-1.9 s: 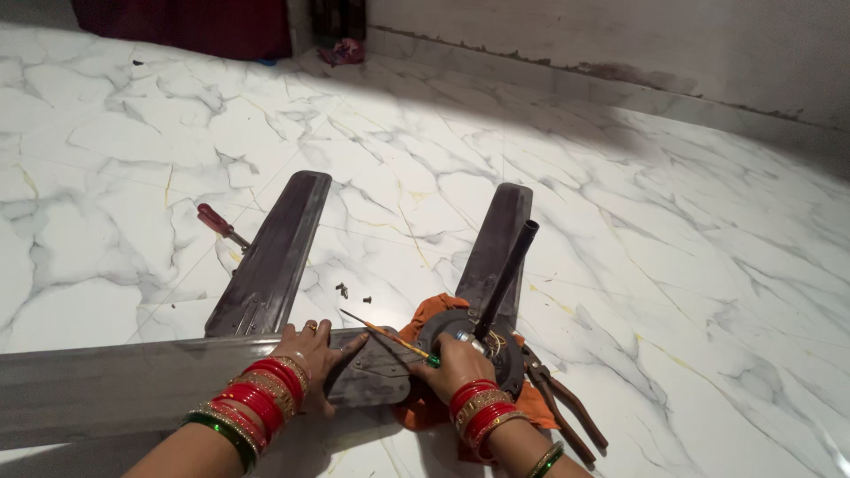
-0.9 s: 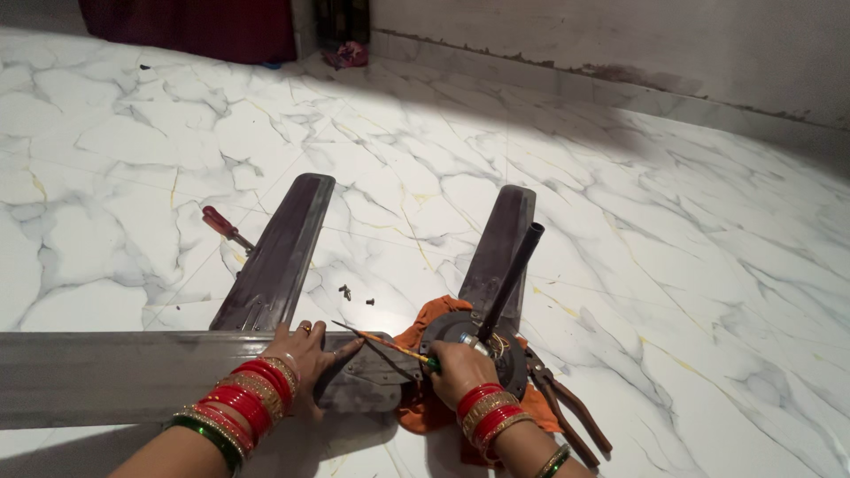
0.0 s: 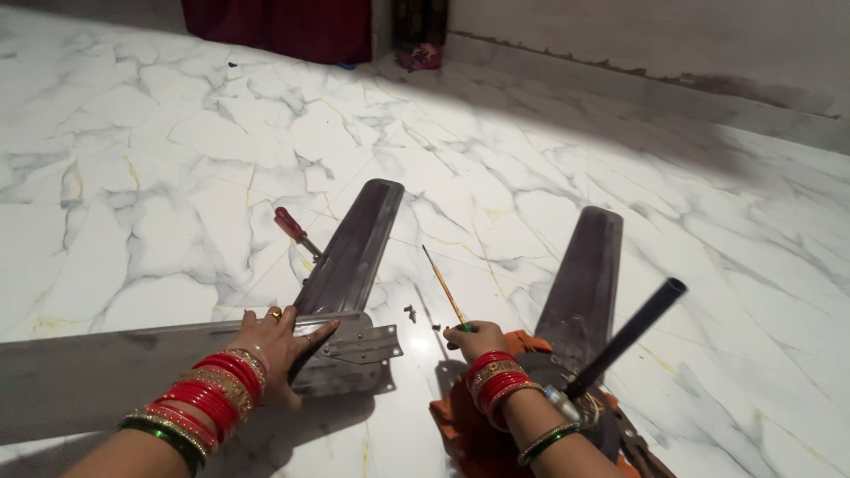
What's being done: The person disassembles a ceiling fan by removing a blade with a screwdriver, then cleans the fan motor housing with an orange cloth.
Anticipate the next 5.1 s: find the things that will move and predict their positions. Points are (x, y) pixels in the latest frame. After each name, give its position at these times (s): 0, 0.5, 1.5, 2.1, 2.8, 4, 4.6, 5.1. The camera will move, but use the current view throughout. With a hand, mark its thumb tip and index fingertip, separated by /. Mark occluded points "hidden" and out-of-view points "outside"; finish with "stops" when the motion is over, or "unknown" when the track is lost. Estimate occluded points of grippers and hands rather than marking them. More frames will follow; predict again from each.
dusty grey fan blade: (153, 372) (163, 374) (323, 265) (373, 263) (341, 267) stops
green-handled screwdriver: (453, 303) (450, 294) (435, 289) (430, 295) (376, 320) (398, 339) stops
ceiling fan motor with downrod and attached blade: (564, 405) (564, 405) (564, 405) (564, 405) (564, 405) (564, 405) (564, 405) (543, 412)
orange cloth: (478, 425) (478, 425) (478, 425) (478, 425) (478, 425) (478, 425) (478, 425) (467, 403)
left hand: (292, 413)/(336, 319) (309, 404)/(348, 314) (343, 322)/(402, 281) (361, 333)/(336, 320) (301, 331)/(294, 309) (312, 343)/(300, 323) (356, 360)/(356, 339) (462, 393)/(464, 353)
right hand: (447, 331)/(451, 335) (443, 324)/(444, 326) (432, 339)/(443, 346) (404, 330)/(410, 339) (370, 352)/(374, 343) (398, 376)/(412, 361) (430, 405)/(433, 391) (563, 401)/(580, 380)

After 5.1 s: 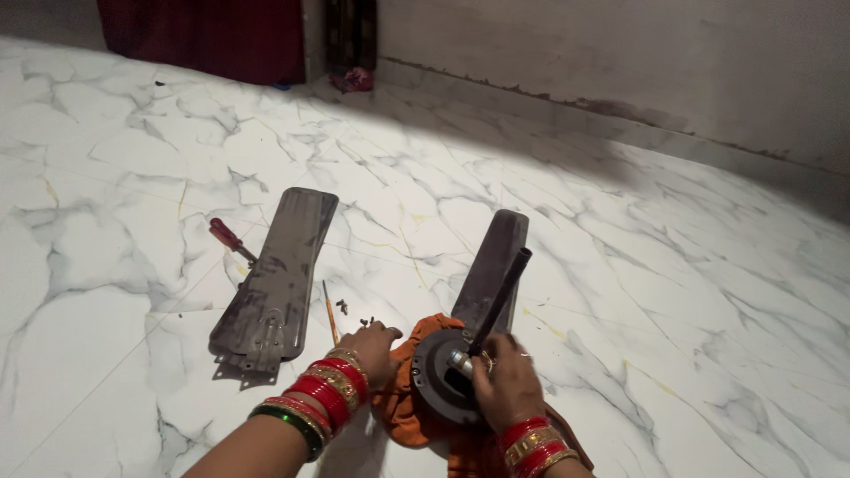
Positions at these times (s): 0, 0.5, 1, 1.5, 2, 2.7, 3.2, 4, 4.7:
ceiling fan motor with downrod and attached blade: (461, 376) (466, 378) (468, 377) (467, 374) (466, 371) (475, 377) stops
orange cloth: (405, 392) (421, 410) (424, 396) (444, 419) (434, 404) (478, 440) stops
left hand: (394, 366)/(395, 335) (422, 375)/(420, 362) (416, 377)/(417, 350) (435, 415)/(422, 400) (406, 363)/(399, 355) (409, 335)/(387, 317) (403, 290)/(389, 300) (377, 319)/(380, 333) (368, 353)/(374, 369)
right hand: (475, 362)/(488, 346) (435, 368)/(486, 332) (459, 383)/(459, 347) (445, 389)/(508, 339) (448, 385)/(511, 346) (463, 396)/(498, 342) (468, 393)/(500, 358) (478, 409)/(504, 341) (488, 413)/(498, 358)

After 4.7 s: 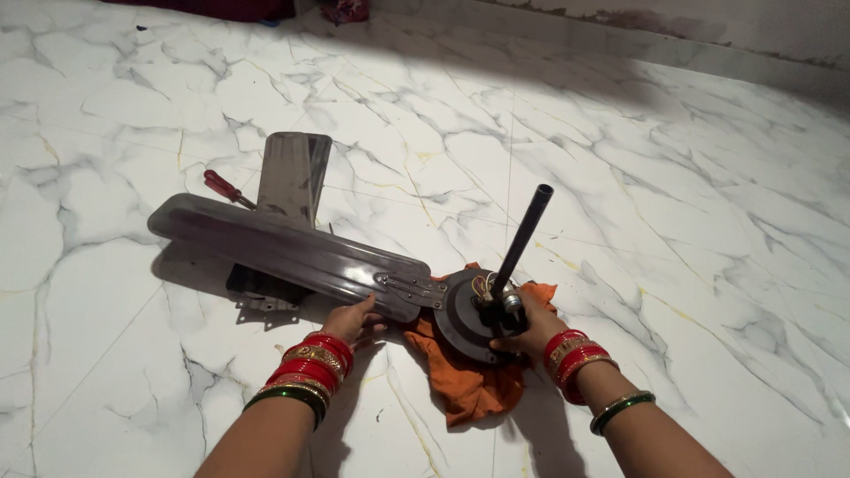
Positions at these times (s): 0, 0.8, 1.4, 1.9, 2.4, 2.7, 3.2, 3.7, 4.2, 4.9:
green-handled screwdriver: (344, 265) (344, 265) (344, 265) (344, 265) (364, 314) (365, 316) (361, 319) (426, 278) (456, 262) (458, 256)
left hand: (374, 294)/(381, 309) (350, 298)/(358, 313) (307, 314)/(309, 328) (309, 265)/(311, 277) (292, 274)/(294, 282) (293, 278)/(286, 287) (299, 272)/(259, 276) (292, 265)/(292, 287) (286, 301)/(292, 319) (370, 340)/(396, 266)
right hand: (492, 348)/(503, 295) (503, 352)/(507, 304) (508, 353)/(510, 307) (417, 344)/(431, 342) (376, 337)/(369, 329) (377, 339)/(378, 344) (382, 356)/(377, 328) (461, 241)/(454, 240) (468, 211)/(471, 225) (459, 222)/(474, 227)

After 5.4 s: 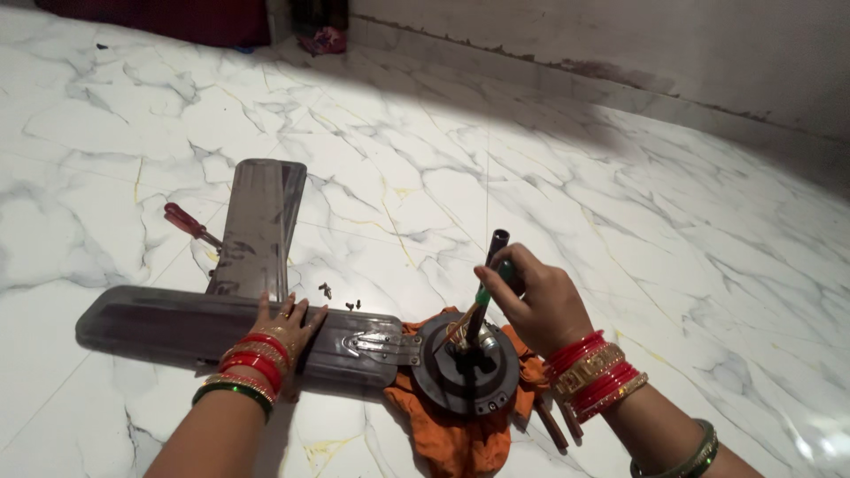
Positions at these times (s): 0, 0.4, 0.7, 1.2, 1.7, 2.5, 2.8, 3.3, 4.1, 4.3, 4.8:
green-handled screwdriver: (474, 308) (492, 341) (488, 410) outside outside (409, 462) (409, 468) (418, 455) (433, 426) (438, 415) (436, 444)
left hand: (284, 403)/(325, 305) (265, 379)/(308, 300) (268, 385)/(328, 305) (266, 396)/(312, 304) (258, 413)/(314, 313) stops
right hand: (479, 278)/(492, 280) (495, 287)/(506, 296) (476, 316)/(491, 318) (493, 344)/(523, 339) (474, 344)/(493, 338) (474, 340)/(492, 330) (472, 340)/(489, 331) (472, 337)/(490, 326) (466, 319)/(512, 327) (466, 315)/(519, 319) (442, 321)/(501, 325)

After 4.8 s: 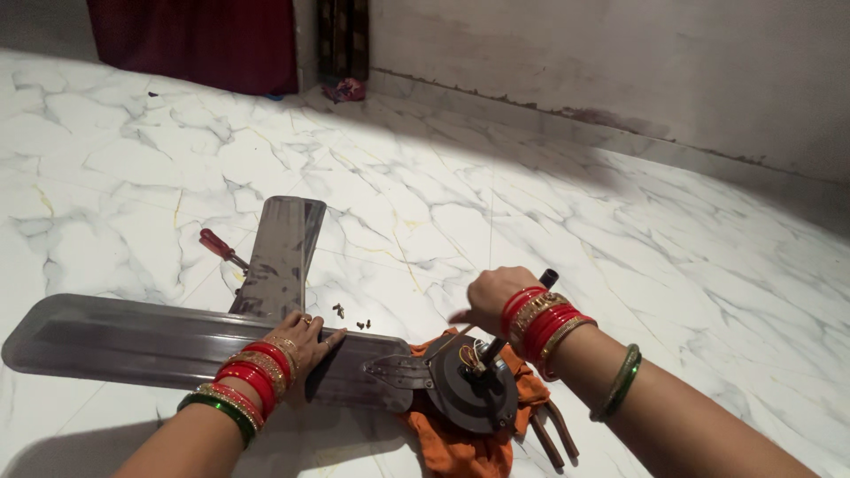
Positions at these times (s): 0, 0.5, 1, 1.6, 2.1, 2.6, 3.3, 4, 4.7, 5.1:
right hand: (455, 323)/(506, 326) (472, 333)/(501, 313) (485, 326)/(496, 318) (466, 314)/(505, 320) (470, 313)/(480, 303) (454, 303)/(491, 309) (475, 326)/(488, 307) (460, 321)/(497, 314) (496, 314)/(507, 318) (494, 319)/(506, 313)

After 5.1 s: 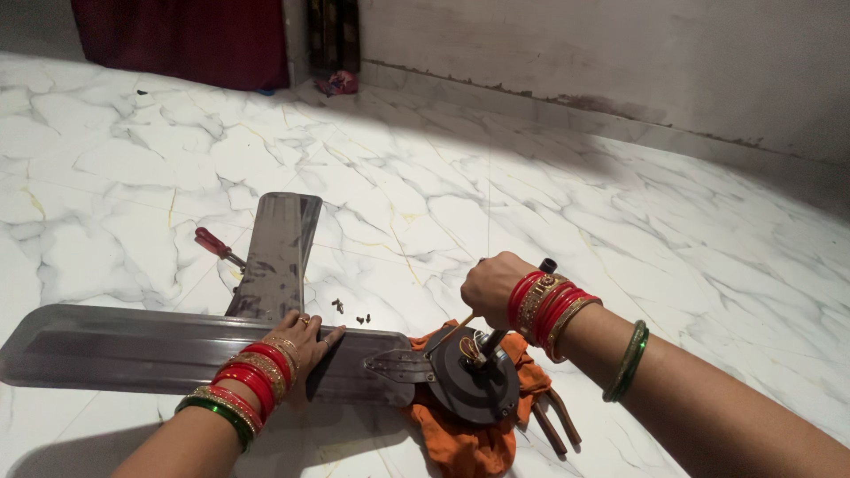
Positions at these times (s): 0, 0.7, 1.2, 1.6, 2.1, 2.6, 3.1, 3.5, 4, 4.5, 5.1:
green-handled screwdriver: (469, 319) (463, 322) (468, 324) (454, 328) (456, 325) (459, 327) (454, 330) (467, 330) (464, 332) (460, 329) (457, 328)
right hand: (493, 313)/(505, 307) (474, 307)/(505, 309) (469, 314)/(507, 317) (456, 314)/(480, 308) (476, 315)/(500, 312) (476, 325)/(488, 303) (473, 318)/(464, 310) (493, 322)/(518, 329) (471, 327)/(507, 336) (481, 318)/(482, 304) (474, 322)/(488, 305)

